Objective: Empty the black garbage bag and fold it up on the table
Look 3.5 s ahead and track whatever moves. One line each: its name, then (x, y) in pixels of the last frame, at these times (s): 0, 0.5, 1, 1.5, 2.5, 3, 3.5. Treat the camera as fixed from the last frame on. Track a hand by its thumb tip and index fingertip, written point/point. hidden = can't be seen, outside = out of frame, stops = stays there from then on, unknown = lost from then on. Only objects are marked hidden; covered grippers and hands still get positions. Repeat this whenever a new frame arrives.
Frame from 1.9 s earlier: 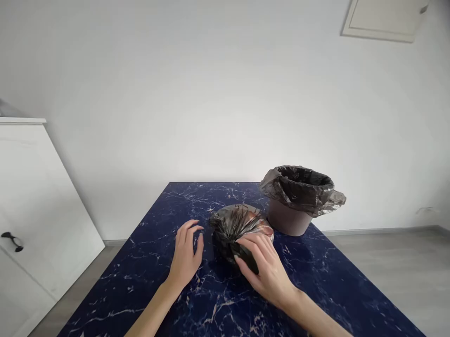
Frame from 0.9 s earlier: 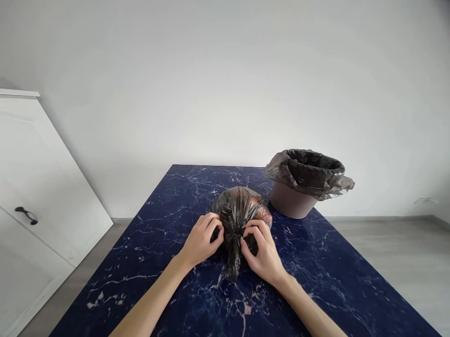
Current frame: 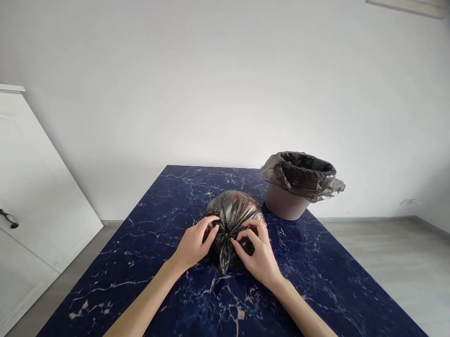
black garbage bag: (234, 227) (233, 227) (234, 225) (232, 227) (225, 231) (219, 227) (217, 232)
left hand: (216, 228)/(219, 219) (212, 224)/(212, 226) (221, 232)/(217, 227) (208, 219)/(203, 228) (184, 216)/(185, 216) (203, 254)/(209, 245) (202, 245)/(201, 252)
right hand: (236, 239)/(239, 241) (243, 232)/(245, 237) (235, 241)/(239, 240) (251, 230)/(252, 235) (263, 254)/(265, 259) (245, 282)/(218, 261) (250, 287)/(245, 286)

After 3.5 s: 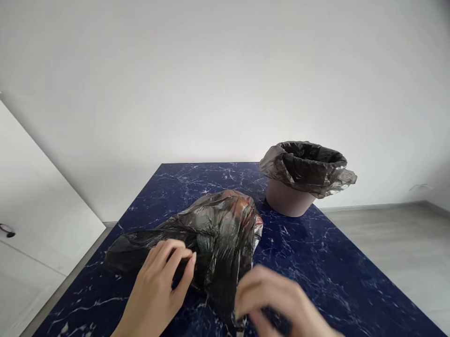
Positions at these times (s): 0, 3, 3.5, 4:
black garbage bag: (207, 243) (211, 256) (211, 260) (209, 260)
left hand: (191, 259)/(191, 265) (187, 248)/(190, 236) unknown
right hand: (245, 317)/(237, 318) (256, 213)/(253, 209) stops

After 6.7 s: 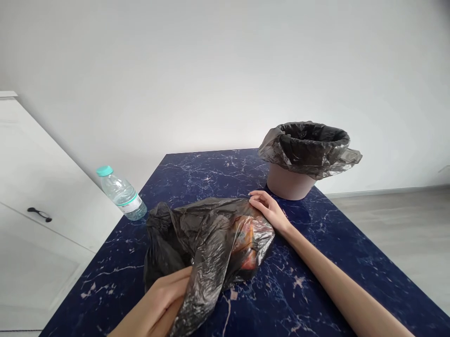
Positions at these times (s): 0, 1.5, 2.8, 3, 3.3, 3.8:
clear plastic bottle with teal cap: hidden (181, 250) (100, 234) (80, 231) (99, 218) (105, 215)
left hand: (201, 298)/(213, 261) (152, 284)/(167, 249) unknown

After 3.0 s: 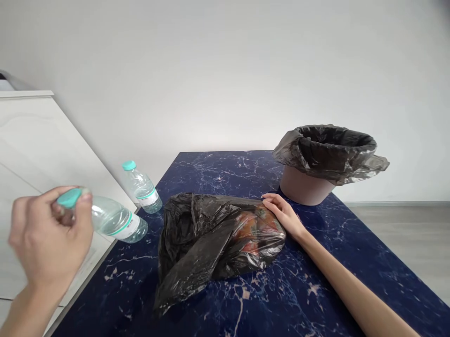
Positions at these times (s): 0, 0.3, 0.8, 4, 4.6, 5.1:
black garbage bag: (216, 241) (217, 241) (217, 241) (221, 239) (229, 235) (230, 237)
clear plastic bottle with teal cap: (109, 217) (123, 207) (128, 205) (124, 208) stops
orange soda can: hidden hidden hidden hidden (119, 244) (103, 250)
left hand: (93, 194)/(81, 186) (117, 182)/(104, 177) (125, 184)/(109, 176) unknown
right hand: (264, 201)/(262, 198) (263, 201)/(262, 198) (264, 201)/(262, 199) (262, 205)/(260, 198) (272, 207)/(267, 203) (271, 208)/(267, 205)

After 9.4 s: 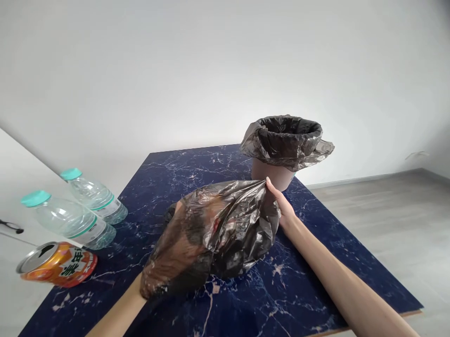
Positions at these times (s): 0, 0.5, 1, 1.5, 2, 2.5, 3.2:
black garbage bag: (218, 232) (231, 236) (233, 241) stops
orange soda can: (211, 220) (127, 238) (112, 255) (108, 255) (110, 258) (105, 256) (95, 249)
left hand: (203, 218)/(204, 206) (131, 255)/(146, 229) (118, 266)/(134, 239) (121, 267)/(127, 238) (124, 269)/(126, 245) (117, 272)/(115, 247) (145, 278)/(156, 256)

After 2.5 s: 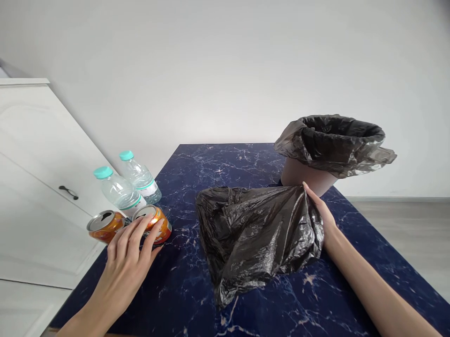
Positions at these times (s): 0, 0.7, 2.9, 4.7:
black garbage bag: (258, 237) (258, 238) (279, 280) (242, 270)
orange soda can: (153, 226) (147, 217) stops
left hand: (156, 242)/(160, 220) (180, 252)/(191, 234) (208, 256)/(210, 258) (229, 235)/(229, 209)
right hand: (300, 187)/(291, 191) (299, 187)/(292, 192) (404, 260)/(395, 247) (267, 273)/(259, 241)

